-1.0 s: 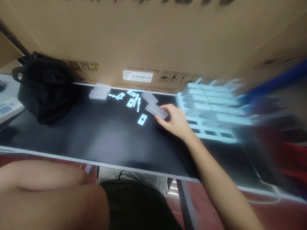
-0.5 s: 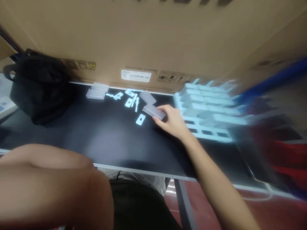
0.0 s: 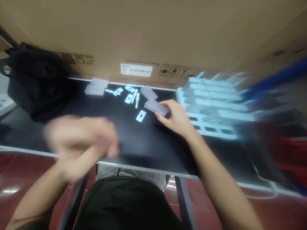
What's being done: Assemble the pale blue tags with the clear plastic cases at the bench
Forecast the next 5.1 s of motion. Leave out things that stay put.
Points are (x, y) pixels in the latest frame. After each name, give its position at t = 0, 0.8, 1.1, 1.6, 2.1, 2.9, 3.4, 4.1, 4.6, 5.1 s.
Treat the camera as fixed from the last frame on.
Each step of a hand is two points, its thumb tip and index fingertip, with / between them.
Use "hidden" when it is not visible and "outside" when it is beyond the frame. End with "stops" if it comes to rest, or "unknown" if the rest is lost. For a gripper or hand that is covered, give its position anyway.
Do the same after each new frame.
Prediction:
clear plastic case: (157, 107) (158, 112) (151, 114) (150, 114) (134, 108) (140, 113) (139, 114) hidden hidden hidden
pale blue slotted tag: (141, 116) (150, 121) (149, 122) (149, 120) (145, 107) (149, 112) (147, 112) (213, 116) (210, 115) (209, 112)
pale blue plastic stick: (137, 100) (137, 100) (137, 100) (137, 100) (137, 100) (162, 93) (148, 106) hidden hidden hidden
left hand: (117, 140)/(120, 148) (145, 124)/(145, 114) (146, 124)/(144, 113) (146, 125)/(145, 114) (141, 111)/(136, 97) (146, 120)/(150, 107) (147, 121)/(147, 114) (147, 125)/(150, 120) (146, 124)/(149, 122) (146, 124)/(149, 123)
right hand: (157, 113)/(158, 106) (162, 115)/(159, 104) (157, 117)/(149, 107) (156, 118)/(148, 110) (154, 104)/(150, 102) (159, 91)/(157, 89) (149, 111)/(146, 103) (194, 114)/(225, 106) (198, 113)/(218, 105) (199, 113)/(214, 103)

